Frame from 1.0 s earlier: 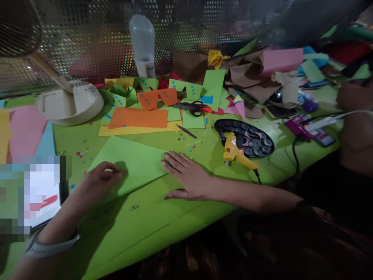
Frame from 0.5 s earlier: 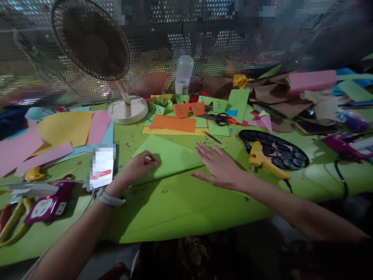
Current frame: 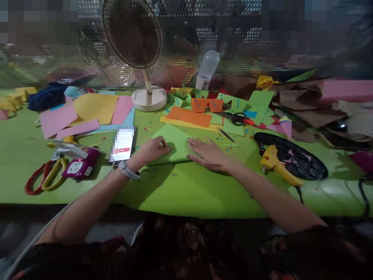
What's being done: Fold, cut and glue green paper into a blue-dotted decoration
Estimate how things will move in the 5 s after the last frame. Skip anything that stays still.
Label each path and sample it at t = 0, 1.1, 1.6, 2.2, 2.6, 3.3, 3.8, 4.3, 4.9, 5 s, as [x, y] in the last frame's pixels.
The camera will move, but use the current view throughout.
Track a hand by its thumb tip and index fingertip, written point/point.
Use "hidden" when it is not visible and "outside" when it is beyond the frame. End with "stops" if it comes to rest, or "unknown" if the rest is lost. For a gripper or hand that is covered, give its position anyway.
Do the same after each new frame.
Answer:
light green paper sheet: [175, 145] [184, 150] [187, 160] [182, 162] [180, 160] [183, 155] [183, 156] [183, 156] [181, 152] [181, 152]
left hand: [170, 150]/[165, 149] [170, 178]/[180, 169] [162, 172]/[160, 177] [163, 163]/[158, 151] [184, 195]/[191, 168] [195, 188]/[196, 161] [194, 189]/[196, 161] [194, 188]/[196, 160] [192, 186]/[196, 159] [192, 186]/[197, 159]
right hand: [188, 159]/[185, 143] [216, 172]/[212, 176] [228, 165]/[212, 155] [204, 154]/[207, 138] [198, 155]/[205, 137] [198, 162]/[200, 146] stops

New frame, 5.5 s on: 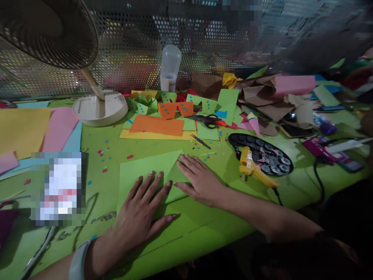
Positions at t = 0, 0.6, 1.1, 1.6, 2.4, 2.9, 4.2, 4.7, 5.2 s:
light green paper sheet: [153, 177] [153, 177] [153, 177] [155, 178] [157, 186] [152, 189] [157, 190] [156, 185] [157, 189]
left hand: [172, 218]/[173, 183] [172, 217]/[172, 183] [172, 216]/[172, 183] [172, 218]/[169, 183] [145, 242]/[154, 199] [128, 259]/[141, 209] [159, 212]/[146, 213] [169, 215]/[149, 224] [121, 230]/[95, 244]
right hand: [175, 186]/[176, 163] [174, 187]/[176, 162] [174, 186]/[177, 162] [166, 225]/[166, 184] [189, 233]/[182, 184] [164, 201]/[177, 195] [171, 205]/[187, 204] [167, 211]/[185, 205] [193, 201]/[210, 197]

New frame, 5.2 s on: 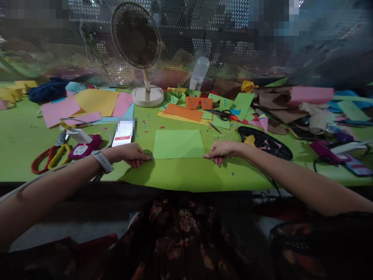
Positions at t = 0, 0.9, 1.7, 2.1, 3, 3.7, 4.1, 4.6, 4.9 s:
light green paper sheet: [179, 144] [173, 140] [168, 138] stops
orange and black utility knife: [231, 117] [231, 117] [226, 111] [226, 109] [203, 132] [202, 132] [201, 132] [204, 141] [206, 149]
left hand: [154, 161]/[139, 164] [177, 167]/[179, 148] [172, 167]/[175, 146] [172, 167]/[175, 147] [175, 160]/[176, 140] [175, 160]/[176, 141] unknown
right hand: [201, 160]/[214, 161] [223, 138]/[224, 139] [228, 113]/[227, 110] [229, 110]/[232, 103] [204, 135]/[210, 134] [204, 134]/[209, 134] [203, 133]/[209, 133] [200, 144]/[207, 141] [205, 152]/[208, 147]

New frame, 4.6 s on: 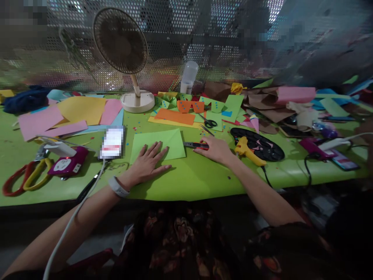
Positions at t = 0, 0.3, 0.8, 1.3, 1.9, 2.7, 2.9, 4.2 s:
light green paper sheet: [159, 145] [158, 145] [159, 145] [159, 145] [159, 146] [168, 142] stops
orange and black utility knife: [198, 145] [200, 154] [199, 155] [199, 157] [195, 158] [199, 155] [199, 155] [191, 158]
left hand: [168, 168]/[169, 147] [168, 168]/[170, 149] [169, 169]/[170, 149] [169, 169]/[170, 149] [170, 169]/[170, 149] [181, 165]/[180, 143] [174, 169]/[175, 146] [166, 170]/[165, 145]
right hand: [194, 150]/[201, 145] [199, 157]/[202, 152] [200, 159]/[199, 151] [199, 160]/[199, 154] [196, 162]/[196, 155] [200, 157]/[201, 153] [200, 158]/[200, 153] [194, 161]/[195, 156]

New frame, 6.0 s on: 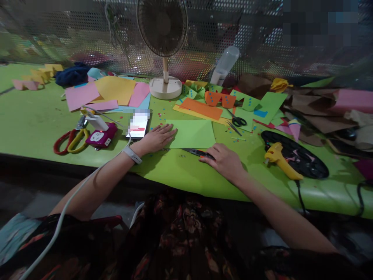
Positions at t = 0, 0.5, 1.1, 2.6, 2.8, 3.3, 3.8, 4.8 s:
orange and black utility knife: [199, 153] [194, 153] [188, 152] [221, 111] stops
left hand: [171, 139]/[177, 130] [172, 139]/[177, 130] [172, 139]/[177, 130] [176, 149]/[177, 129] [176, 148]/[177, 128] [179, 148]/[191, 140] [187, 147]/[182, 151] [186, 141]/[179, 144]
right hand: [200, 158]/[207, 155] [196, 159]/[202, 155] [188, 159]/[196, 155] [203, 124]/[205, 115] [206, 123]/[208, 122] [214, 132]/[215, 134] [211, 152]/[211, 157] [197, 177]/[194, 150]

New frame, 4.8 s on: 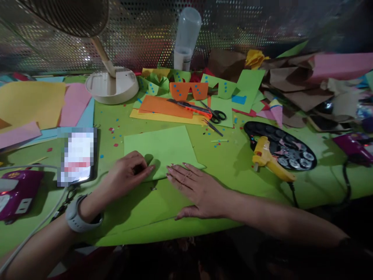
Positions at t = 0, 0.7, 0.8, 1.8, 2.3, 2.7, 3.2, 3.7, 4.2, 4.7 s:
left hand: [153, 168]/[145, 174] [152, 167]/[145, 171] [153, 167]/[145, 171] [155, 172]/[164, 157] [159, 177]/[166, 157] [156, 174]/[165, 157] stops
right hand: [176, 221]/[166, 179] [176, 217]/[170, 176] [176, 218]/[171, 176] [175, 210]/[175, 169] [175, 210]/[178, 167] [176, 214]/[180, 170] [177, 217]/[182, 174] [177, 215]/[188, 174] [181, 212]/[192, 176] [183, 207]/[196, 176]

